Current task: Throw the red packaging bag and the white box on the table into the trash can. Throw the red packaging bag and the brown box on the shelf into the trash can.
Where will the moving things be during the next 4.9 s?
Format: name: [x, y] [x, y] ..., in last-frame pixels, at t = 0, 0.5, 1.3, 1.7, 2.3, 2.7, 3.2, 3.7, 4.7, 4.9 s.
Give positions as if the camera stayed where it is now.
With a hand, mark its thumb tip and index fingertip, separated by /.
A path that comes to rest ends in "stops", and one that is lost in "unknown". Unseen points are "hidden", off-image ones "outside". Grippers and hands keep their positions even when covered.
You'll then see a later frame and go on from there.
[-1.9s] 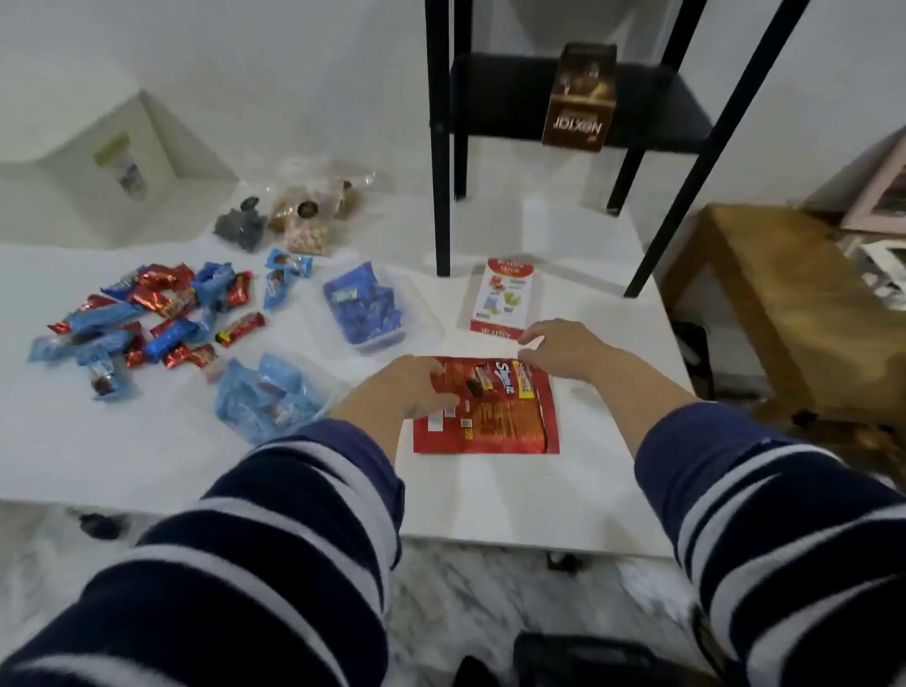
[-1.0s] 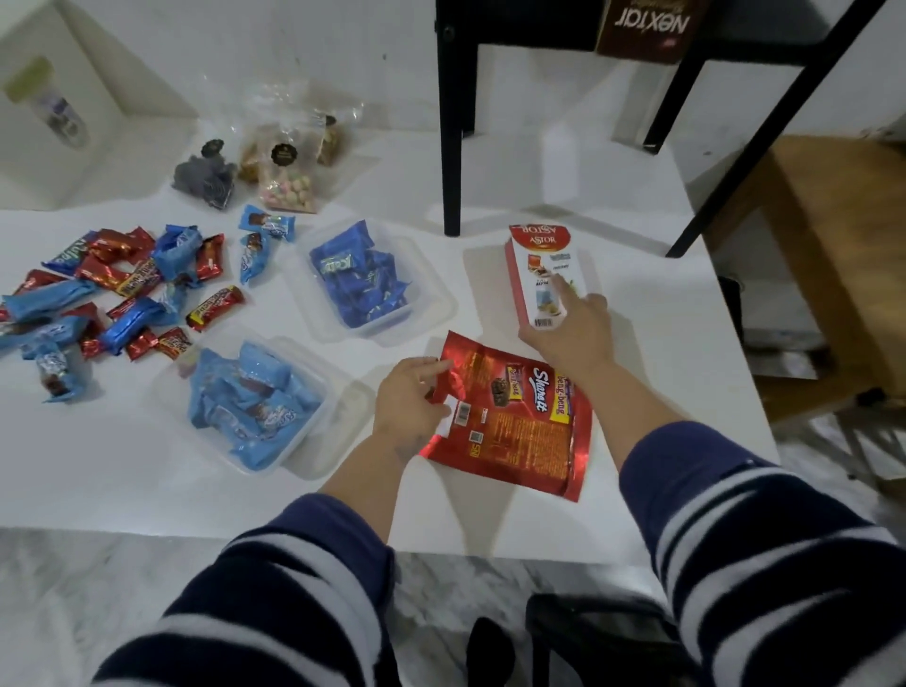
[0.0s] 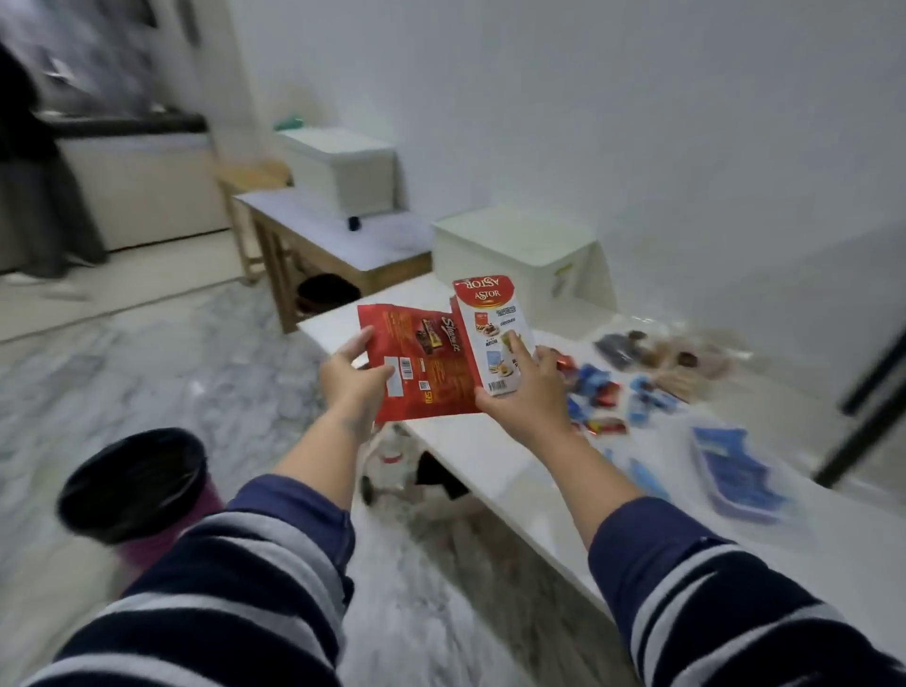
red snack pouch: [420, 363] [118, 381] [81, 436] [88, 463] hidden hidden hidden hidden hidden hidden
white and red Astor box: [493, 333] [208, 343] [138, 423] [133, 478] [148, 492] stops
left hand: [391, 366]/[369, 328] [78, 395]/[50, 368] [71, 446]/[51, 438] [91, 472]/[84, 470] [124, 376]/[140, 368] [225, 365]/[250, 354] [401, 482]/[437, 464] [729, 473]/[762, 452] outside outside
right hand: [476, 387]/[513, 330] [192, 381]/[226, 334] [114, 430]/[143, 406] [116, 464]/[142, 449] [149, 377]/[169, 373] [241, 369]/[270, 364] [418, 522]/[461, 522] [766, 554]/[815, 561] outside outside

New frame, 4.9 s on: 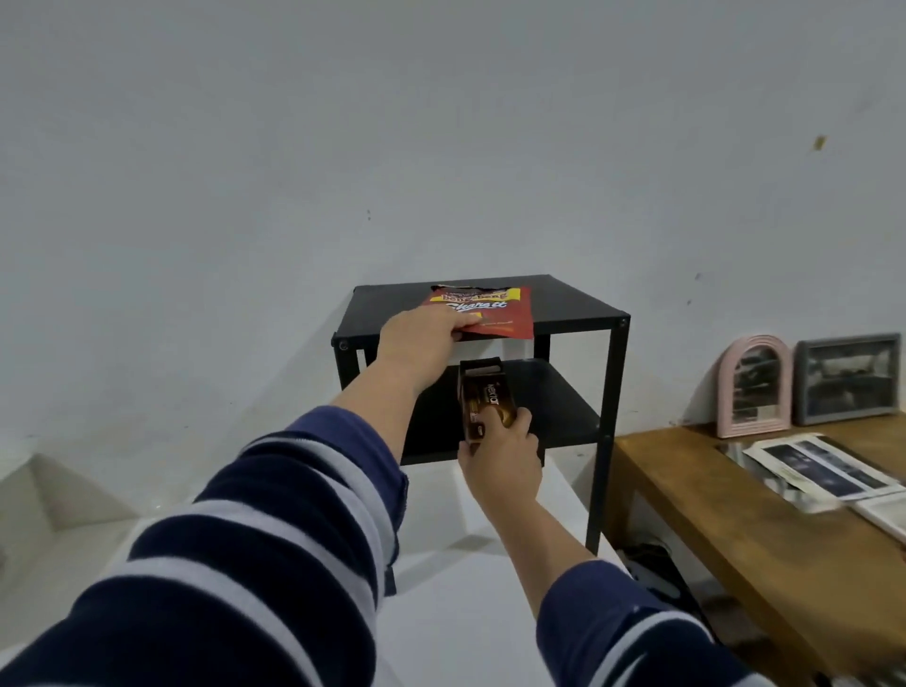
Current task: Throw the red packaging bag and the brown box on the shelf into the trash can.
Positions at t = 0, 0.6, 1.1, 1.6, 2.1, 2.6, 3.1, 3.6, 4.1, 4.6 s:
red snack pouch: [483, 312] [238, 297] hidden hidden hidden hidden hidden hidden hidden hidden
brown Nextar box: [486, 401] [400, 420] outside hidden hidden hidden hidden hidden hidden hidden
left hand: [458, 324]/[476, 302] [148, 280]/[158, 220] unknown
right hand: [462, 439]/[484, 410] [364, 490]/[399, 431] outside unknown

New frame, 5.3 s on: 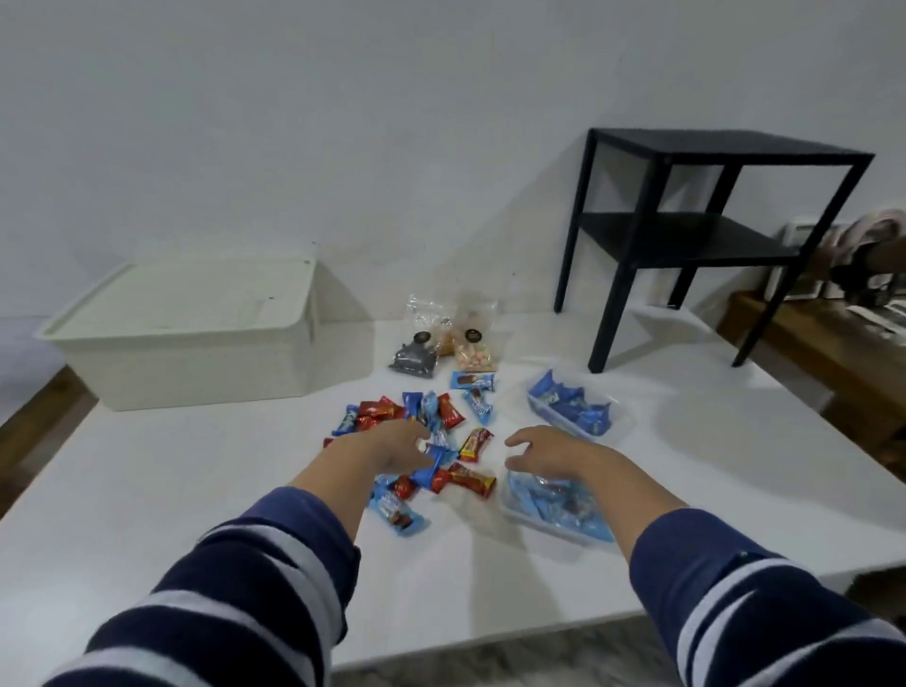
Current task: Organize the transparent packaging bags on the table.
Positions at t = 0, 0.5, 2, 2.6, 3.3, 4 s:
left hand: [431, 458]/[426, 433] [403, 364]/[400, 351] [418, 361]/[383, 327] [421, 367]/[387, 328] stops
right hand: [503, 461]/[504, 443] [465, 364]/[465, 356] [442, 316]/[440, 318] [441, 314]/[437, 315] [427, 316]/[422, 316] [412, 312]/[409, 316]

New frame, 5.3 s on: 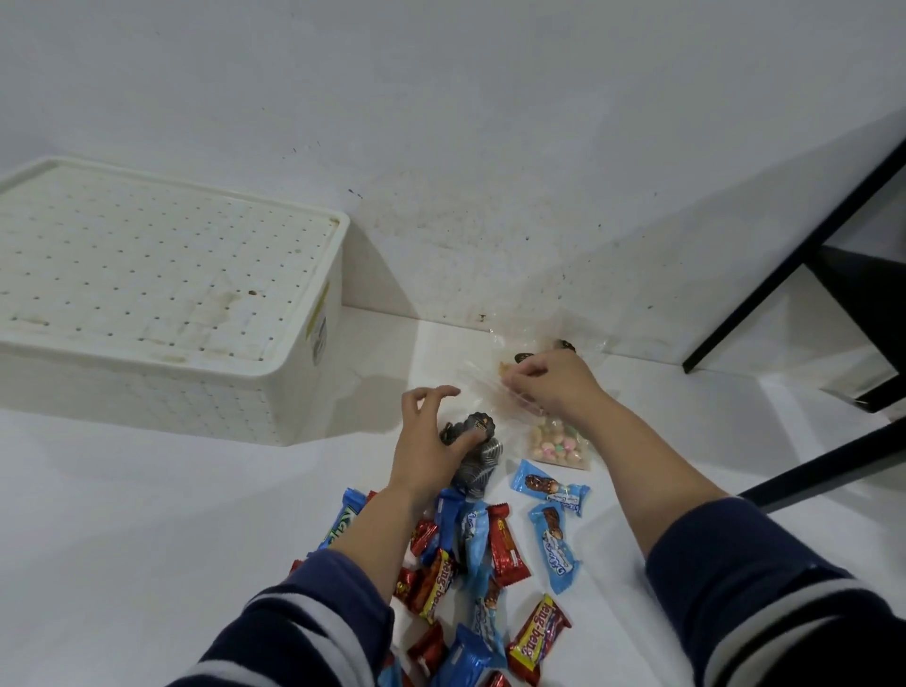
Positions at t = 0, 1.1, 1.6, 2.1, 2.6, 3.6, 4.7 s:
clear bag of dark snacks: [473, 446] [471, 439] [418, 326] [413, 315] stops
clear bag of pastel candies: [559, 438] [559, 438] [563, 431] [568, 424] [572, 417] [485, 438] [479, 437]
left hand: [483, 425]/[463, 388] [475, 450]/[457, 379] [414, 340]/[397, 277] [419, 338]/[393, 284] [569, 432]/[549, 368] [469, 455]/[456, 380] [460, 456]/[460, 381]
right hand: [509, 377]/[506, 382] [504, 352]/[505, 355] [458, 279]/[445, 260] [459, 301]/[447, 280] [585, 367]/[576, 353] [527, 382]/[525, 386] [508, 378]/[506, 375]

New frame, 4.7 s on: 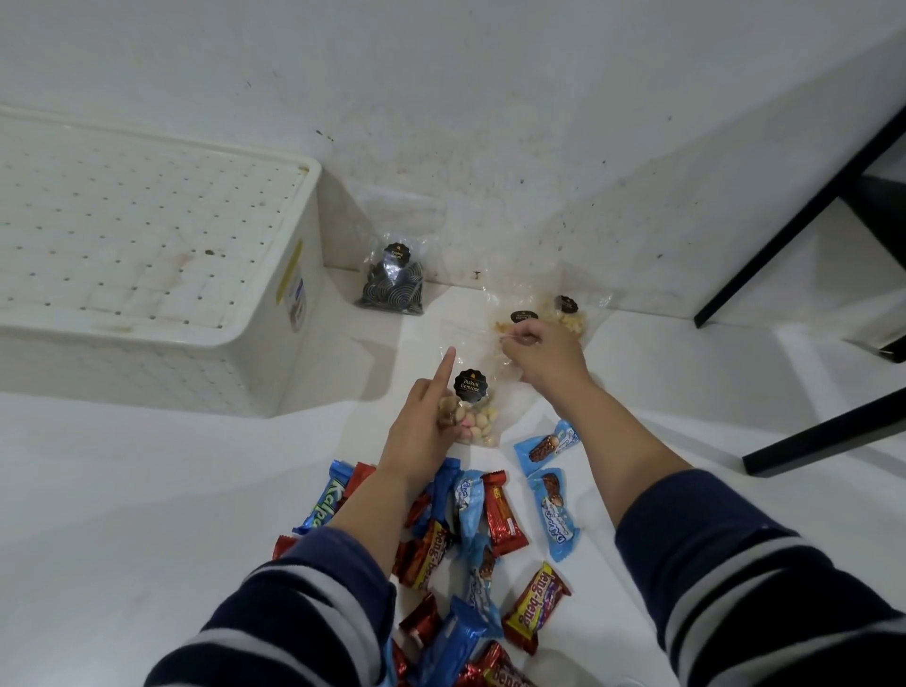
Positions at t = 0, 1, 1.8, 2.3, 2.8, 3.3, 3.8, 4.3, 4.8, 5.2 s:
left hand: [453, 423]/[449, 344] [455, 427]/[449, 351] [457, 428]/[450, 353] [456, 432]/[448, 355] [460, 430]/[449, 355] [453, 429]/[450, 351] [444, 424]/[449, 343] [472, 350]/[472, 353] [471, 334]/[472, 339] [468, 339]/[468, 339]
right hand: [503, 339]/[500, 335] [475, 337]/[474, 340] [464, 339]/[457, 341] [458, 339]/[450, 344] [447, 336]/[444, 340] [488, 341]/[474, 332] [518, 350]/[492, 337] [517, 351]/[499, 338] [491, 346]/[490, 350] [496, 328]/[491, 334]

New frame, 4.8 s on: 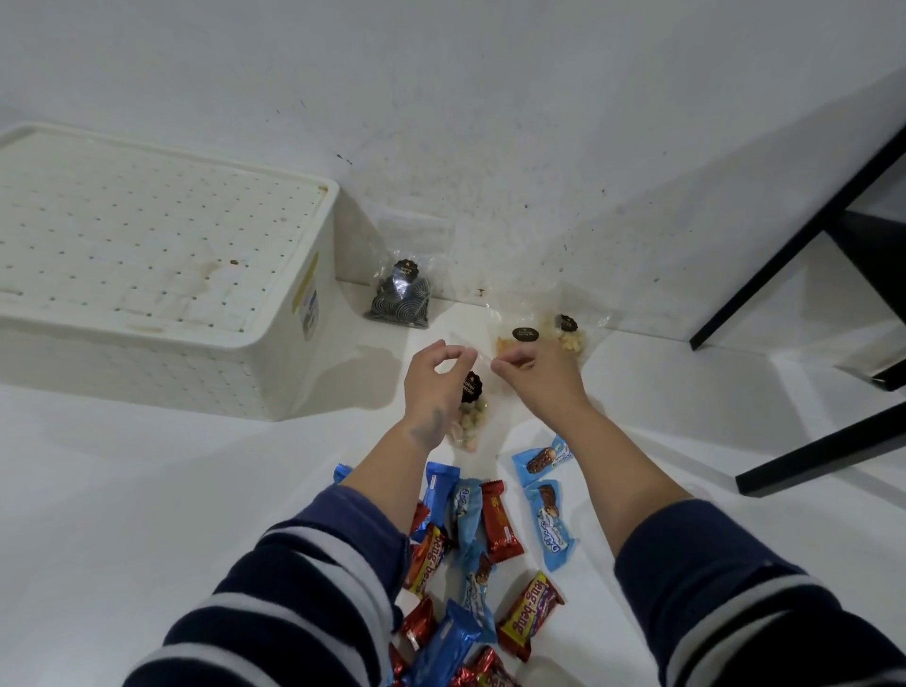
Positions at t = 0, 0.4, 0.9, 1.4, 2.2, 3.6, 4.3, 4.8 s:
clear bag of pastel candies: [471, 405] [469, 405] [464, 355] [462, 298] [456, 303] stops
clear bag of orange snack sticks: [520, 347] [520, 347] [520, 347] [520, 347] [524, 372] [493, 421] stops
left hand: [475, 347]/[475, 351] [472, 351]/[472, 352] [440, 374]/[452, 315] [448, 317]/[453, 270] [524, 399]/[489, 320] [486, 439]/[462, 353] stops
right hand: [493, 359]/[492, 363] [498, 342]/[493, 348] [496, 296]/[492, 301] [495, 255]/[497, 246] [582, 324]/[578, 324] [537, 344]/[534, 351] [524, 344]/[522, 343] [519, 343]/[516, 342]

